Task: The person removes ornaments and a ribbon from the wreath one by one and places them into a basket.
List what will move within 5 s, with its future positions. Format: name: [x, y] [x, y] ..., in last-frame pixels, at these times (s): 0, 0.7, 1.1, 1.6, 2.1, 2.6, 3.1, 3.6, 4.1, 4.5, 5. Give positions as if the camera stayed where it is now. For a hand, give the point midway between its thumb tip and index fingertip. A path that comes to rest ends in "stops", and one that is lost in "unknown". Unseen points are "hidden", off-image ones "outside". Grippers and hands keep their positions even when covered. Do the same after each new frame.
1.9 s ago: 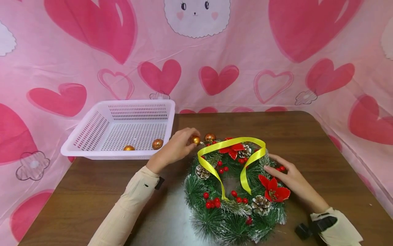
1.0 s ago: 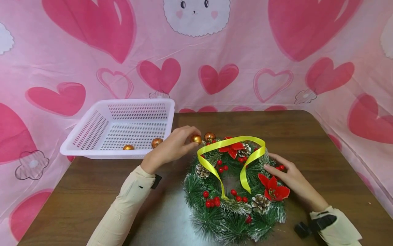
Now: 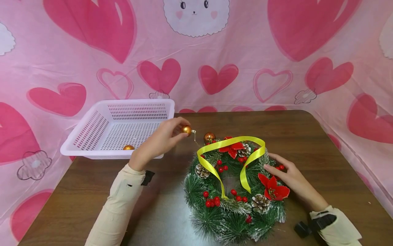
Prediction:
small gold ball ornament: [187, 131] [172, 122] [166, 119] [161, 118] [156, 117] [156, 117] [156, 126] [156, 127] [161, 129] stops
left hand: [189, 132] [174, 121] [169, 116] [163, 117] [157, 116] [158, 115] [158, 125] [157, 126] [157, 127] [158, 127] [160, 120]

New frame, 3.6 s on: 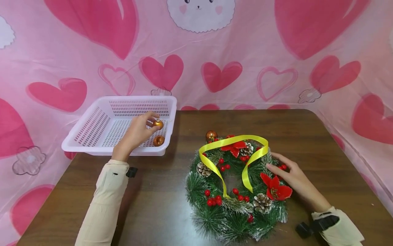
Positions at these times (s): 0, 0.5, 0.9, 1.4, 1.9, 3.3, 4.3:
left hand: [158, 124] [158, 125] [160, 124] [162, 117] [179, 124] [214, 127] [211, 137]

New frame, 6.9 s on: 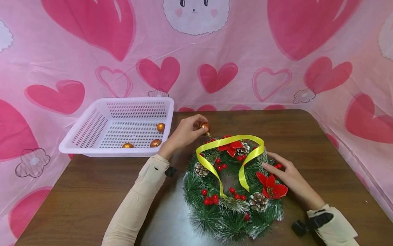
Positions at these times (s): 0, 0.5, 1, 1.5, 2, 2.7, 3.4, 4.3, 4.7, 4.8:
large shiny copper ball ornament: [204, 127] [200, 128] [197, 127] [200, 128] [200, 129] [197, 119] [183, 119] [166, 121] [160, 117] [157, 116]
left hand: [208, 126] [207, 128] [205, 127] [206, 129] [206, 134] [203, 119] [184, 119] [167, 120] [160, 117] [158, 116]

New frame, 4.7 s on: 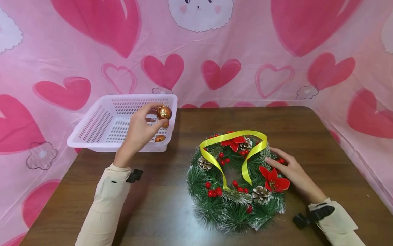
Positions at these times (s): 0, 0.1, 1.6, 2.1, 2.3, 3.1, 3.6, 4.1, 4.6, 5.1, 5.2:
large shiny copper ball ornament: [164, 113] [161, 112] [148, 117] [148, 122] [148, 123] [157, 125] stops
left hand: [164, 114] [162, 112] [146, 117] [147, 121] [147, 123] [145, 123] [148, 119] [157, 118] [173, 123] [193, 133] [196, 135]

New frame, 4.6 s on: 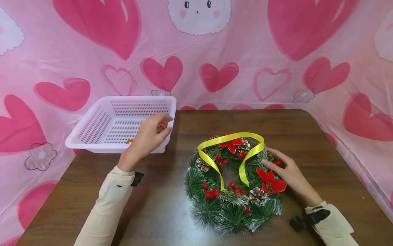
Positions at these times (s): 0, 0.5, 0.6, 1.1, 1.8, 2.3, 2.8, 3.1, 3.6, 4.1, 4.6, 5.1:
glittery gold ball ornament: hidden hidden hidden hidden hidden [221, 136] [221, 136] [217, 139] [215, 138] [211, 130] [209, 125] [209, 123]
left hand: [171, 125] [191, 135] [194, 136] [212, 133] [214, 133] [216, 136] [218, 138] [216, 140] [216, 140] [213, 131] [209, 126] [210, 124]
right hand: [266, 155] [266, 159] [265, 159] [266, 160] [259, 154] [254, 152] [248, 153] stops

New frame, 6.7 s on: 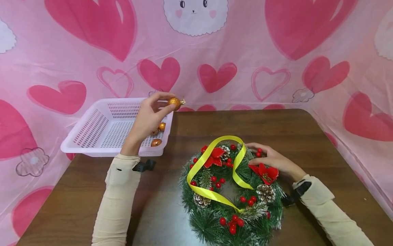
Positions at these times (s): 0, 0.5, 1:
glittery gold ball ornament: [174, 104] [166, 107] [147, 114]
left hand: [174, 101] [163, 105] [145, 112]

